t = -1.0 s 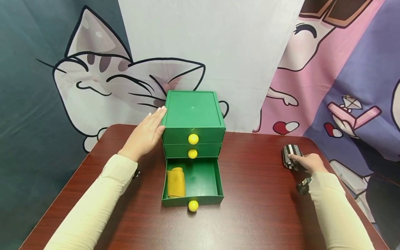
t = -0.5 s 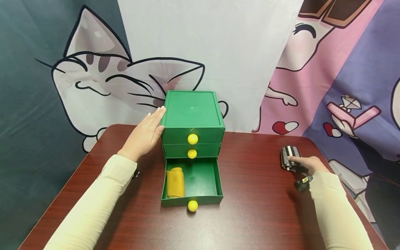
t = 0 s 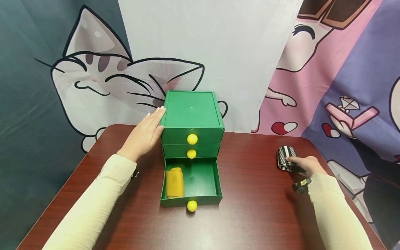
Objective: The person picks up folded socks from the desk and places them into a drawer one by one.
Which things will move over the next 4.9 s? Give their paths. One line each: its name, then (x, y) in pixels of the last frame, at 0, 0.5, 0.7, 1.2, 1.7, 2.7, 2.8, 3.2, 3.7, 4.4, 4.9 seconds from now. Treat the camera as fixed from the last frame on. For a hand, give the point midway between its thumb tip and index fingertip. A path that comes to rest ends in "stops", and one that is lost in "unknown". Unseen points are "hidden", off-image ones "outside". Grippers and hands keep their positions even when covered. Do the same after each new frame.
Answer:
black and white striped folded socks: (286, 158) (282, 158) (278, 158) (272, 157) (259, 155) (222, 169) (219, 170) (203, 173) (197, 179) stops
right hand: (294, 161) (285, 164) (283, 165) (279, 162) (267, 159) (231, 172) (228, 172) (212, 174) (202, 181) (207, 175) (207, 180)

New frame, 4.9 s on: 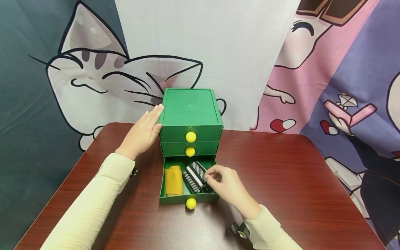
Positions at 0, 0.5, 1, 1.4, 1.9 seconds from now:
green drawer with yellow knob: (190, 183) (190, 183) (190, 183) (190, 180) (191, 171)
right hand: (206, 178) (198, 208) (189, 214) (189, 207) (189, 190)

